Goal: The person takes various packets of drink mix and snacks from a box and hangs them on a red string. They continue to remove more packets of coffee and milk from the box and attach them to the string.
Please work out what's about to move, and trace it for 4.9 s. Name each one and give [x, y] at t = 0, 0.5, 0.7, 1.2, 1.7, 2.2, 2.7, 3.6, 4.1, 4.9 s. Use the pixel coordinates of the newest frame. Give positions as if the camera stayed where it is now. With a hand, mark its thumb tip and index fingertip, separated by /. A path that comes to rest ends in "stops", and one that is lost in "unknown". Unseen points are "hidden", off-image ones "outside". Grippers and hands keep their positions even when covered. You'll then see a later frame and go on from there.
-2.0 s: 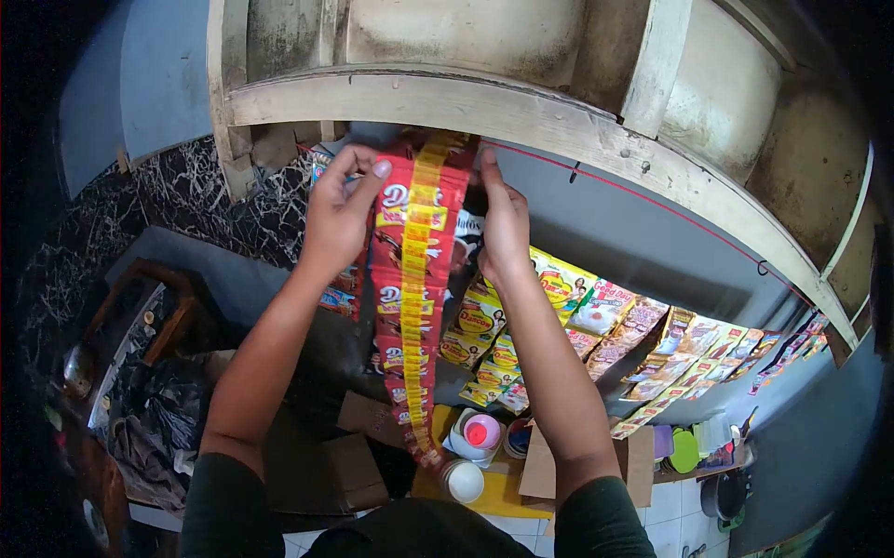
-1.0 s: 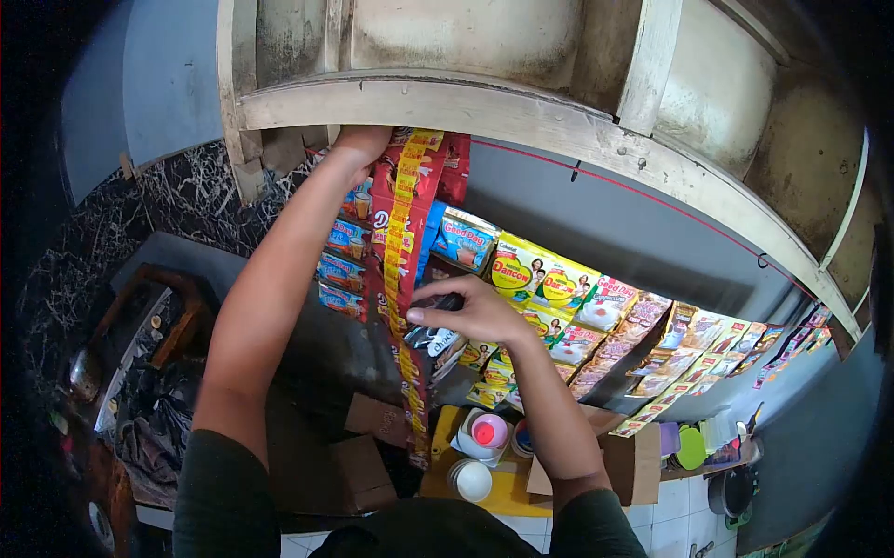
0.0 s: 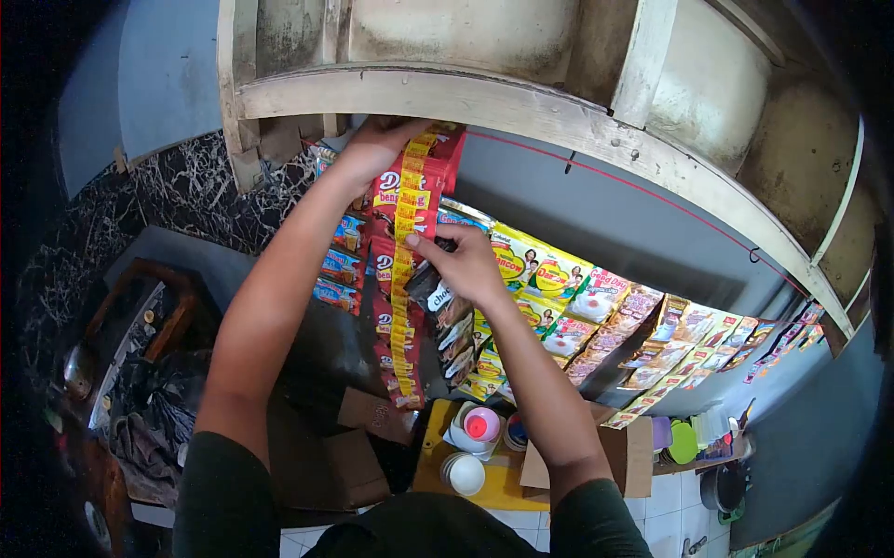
red Drink Beng-Beng sachet strip: [405, 251] [408, 249] [394, 249] [380, 277] [380, 277] [380, 277] [380, 277] [380, 277] [380, 277] [388, 247]
black Chocolatos sachet strip: [447, 310] [456, 294] [482, 300] [497, 308] [488, 264] [477, 230] [487, 241] [496, 183] [496, 185] [469, 184]
left hand: [428, 120]/[427, 119] [415, 118]/[409, 102] [407, 123]/[393, 105] [445, 271]/[447, 219] [434, 145]/[458, 121] [480, 196]/[473, 179] [480, 202]/[466, 198] [481, 182]/[479, 159] [440, 201]/[452, 191] [386, 353]/[379, 346]
right hand: [412, 243]/[415, 239] [444, 224]/[449, 211] [469, 240]/[473, 221] [514, 257]/[518, 240] [503, 228]/[517, 195] [521, 138]/[526, 131] [506, 163]/[510, 149] [508, 131]/[511, 106] [509, 136]/[512, 121] [424, 152]/[433, 131]

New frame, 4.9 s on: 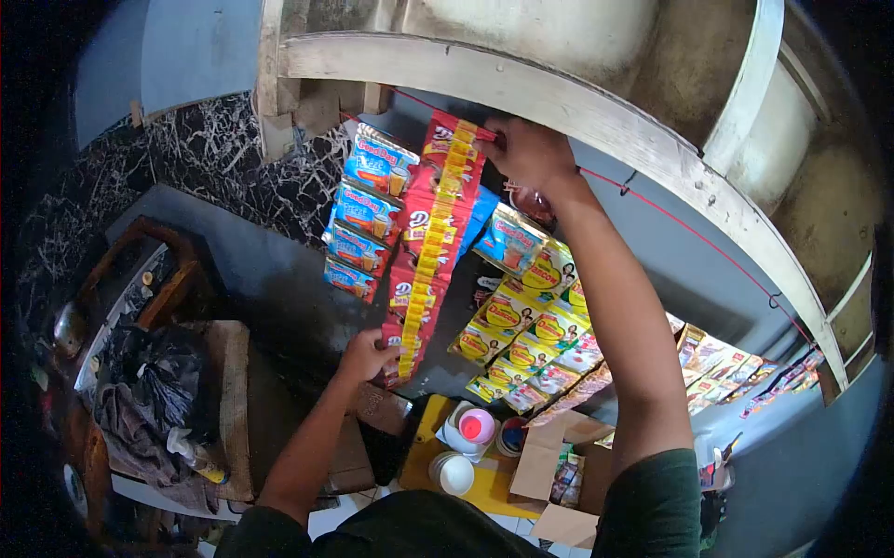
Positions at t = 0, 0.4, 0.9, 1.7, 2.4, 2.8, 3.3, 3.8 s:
red Drink Beng-Beng sachet strip: [434, 244] [446, 236] [462, 183] [454, 147] [471, 163] [454, 183] [446, 206] [420, 269]
black Chocolatos sachet strip: [528, 204] [528, 204] [528, 204] [528, 204] [528, 204] [528, 204] [537, 199] [493, 178]
left hand: [399, 349]/[392, 340] [378, 265]/[383, 239] [438, 136]/[431, 122] [440, 137]/[430, 114] [403, 223]/[452, 157] [418, 136]/[434, 134] [463, 133]/[471, 119] [428, 115]/[436, 108]
right hand: [478, 146]/[488, 125] [494, 117]/[500, 92] [507, 118]/[504, 90] [501, 109]/[508, 82] [494, 116]/[510, 98] [488, 129]/[508, 120] [533, 145]/[546, 128] [507, 144]/[508, 140]

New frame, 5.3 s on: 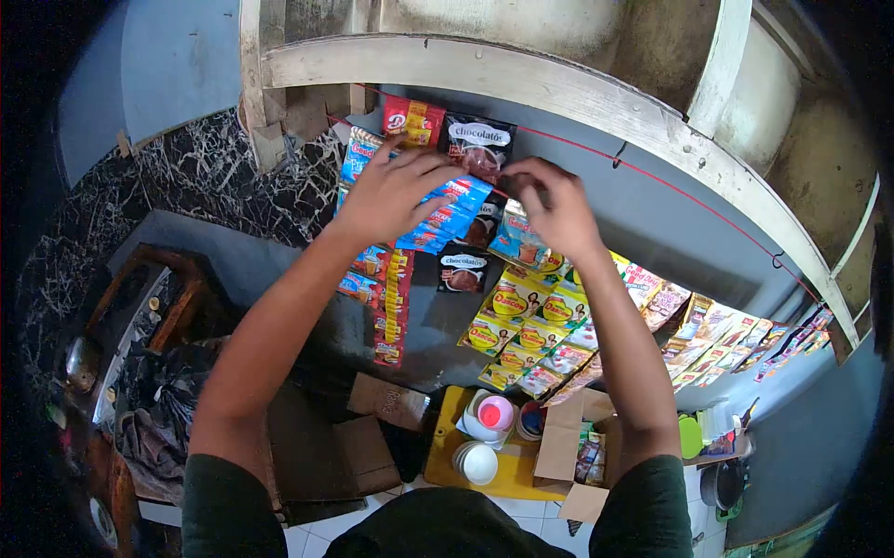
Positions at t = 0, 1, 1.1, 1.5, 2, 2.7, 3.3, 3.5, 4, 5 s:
left hand: [444, 203]/[459, 173] [452, 196]/[443, 165] [455, 199]/[438, 177] [468, 198]/[436, 187] [460, 215]/[426, 195] [449, 210]/[447, 170] [422, 194]/[438, 163] [456, 216]/[471, 183] [555, 263]/[579, 231] [520, 299]/[543, 268]
right hand: [522, 186]/[512, 172] [525, 214]/[525, 205] [529, 215]/[526, 204] [530, 216]/[529, 208] [500, 176]/[505, 169] [513, 189]/[517, 179] [521, 216]/[517, 201] [562, 222]/[557, 205] [612, 260]/[614, 248] [596, 293]/[604, 264]

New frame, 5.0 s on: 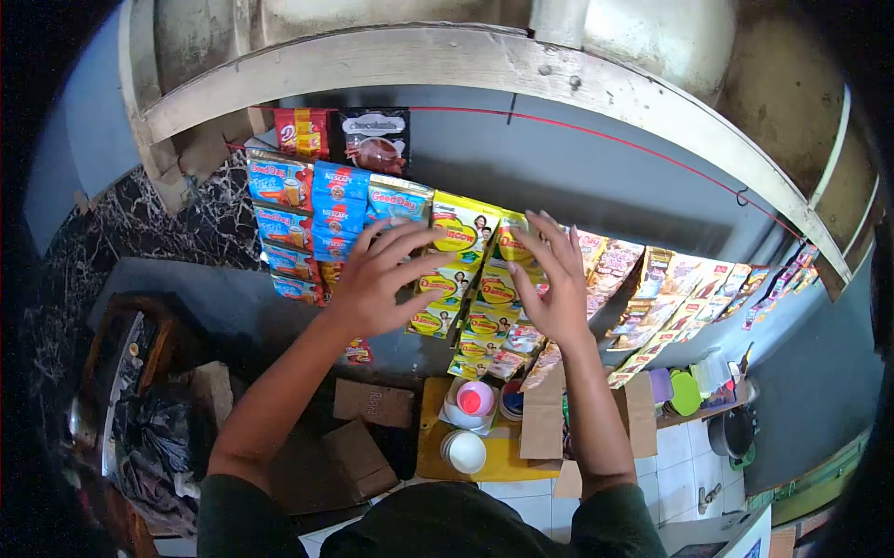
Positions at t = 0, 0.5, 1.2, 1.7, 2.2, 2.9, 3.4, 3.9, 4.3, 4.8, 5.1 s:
gold Good Day sachet strip: hidden hidden hidden hidden hidden [596, 434] [596, 434] [596, 434] [571, 449] [575, 444] [608, 421]
left hand: [429, 287]/[445, 250] [309, 224]/[308, 178] [321, 171]/[300, 109] [301, 262]/[279, 215] [418, 448]/[417, 437] [595, 493]/[595, 477] [580, 480]/[581, 465] [571, 459]/[566, 448] [578, 467]/[569, 457] [575, 465]/[566, 455] [589, 442]/[580, 438]
right hand: [518, 266]/[519, 233] [416, 247]/[418, 203] [363, 159]/[370, 109] [409, 304]/[409, 253] [567, 452]/[574, 430] [660, 488]/[663, 472] [646, 474]/[647, 462] [617, 424]/[616, 422] [568, 459]/[577, 452] [576, 451]/[575, 449] [608, 434]/[607, 431]

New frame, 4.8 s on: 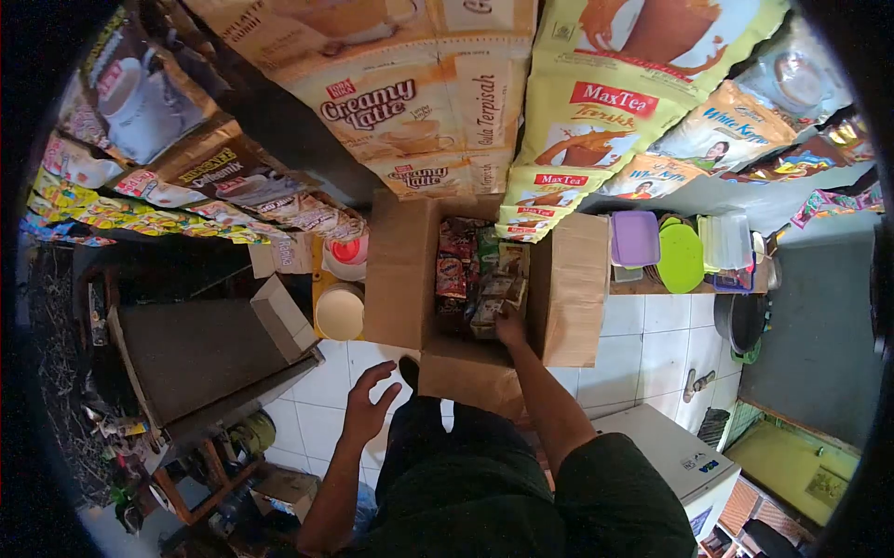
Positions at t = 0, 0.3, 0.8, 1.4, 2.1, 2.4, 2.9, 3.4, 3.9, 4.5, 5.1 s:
gold Good Day sachet strip: [496, 304] [489, 310] [433, 398] [428, 381] [394, 403] [358, 430] [260, 471] [266, 499] [287, 488] [351, 493] [309, 449]
short yellow MaxTea sachet strip: [513, 261] [513, 261] [513, 261] [511, 278] [498, 288] [484, 314] [390, 448] [352, 476] [505, 405] outside [603, 8]
left hand: [399, 387]/[391, 365] [420, 357]/[420, 339] [443, 370]/[445, 360] [431, 390]/[427, 376] [396, 415]/[389, 392] [355, 436]/[349, 407] [262, 483]/[247, 451] [265, 508]/[249, 476] [283, 499]/[258, 461] [350, 513]/[304, 454] [303, 468]/[268, 397]
right hand: [493, 317]/[496, 311] [482, 335]/[485, 327] [458, 402]/[453, 390] [502, 300]/[516, 297] [504, 293]/[510, 293] [498, 315]/[499, 313] [400, 497]/[398, 443] [342, 516]/[349, 466] [497, 541]/[537, 447] unknown

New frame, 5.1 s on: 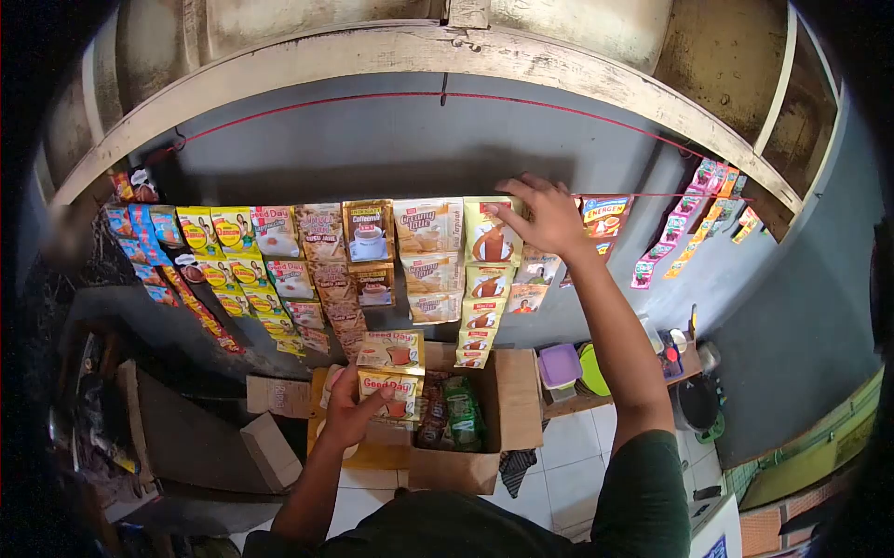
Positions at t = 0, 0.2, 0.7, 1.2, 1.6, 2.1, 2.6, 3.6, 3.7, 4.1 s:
gold Good Day sachet strip: [390, 384] [386, 380] [409, 369] [460, 354] [453, 355] [455, 343] [457, 336] [496, 238] [497, 222] [498, 243]
short yellow MaxTea sachet strip: [492, 230] [493, 230] [533, 232] [544, 224] [514, 230] [510, 232] [484, 224] [539, 221] stops
long yellow MaxTea sachet strip: [486, 289] [486, 289] [486, 289] [486, 289] [486, 289] [486, 289] [492, 285] [531, 284] [529, 285] [538, 282]
left hand: [387, 389]/[378, 355] [384, 383]/[378, 351] [407, 373]/[402, 340] [459, 357]/[446, 320] [454, 361]/[440, 327] [456, 346]/[441, 308] [458, 338]/[447, 303] [506, 175]/[495, 159] [502, 153]/[490, 146] [498, 196]/[470, 191]
right hand: [497, 205]/[509, 187] [503, 212]/[515, 193] [545, 211]/[557, 205] [559, 205]/[564, 196] [510, 208]/[515, 190] [507, 211]/[513, 199] [478, 219]/[483, 197] [536, 218]/[545, 191] [537, 217]/[549, 189] [542, 217]/[549, 199]

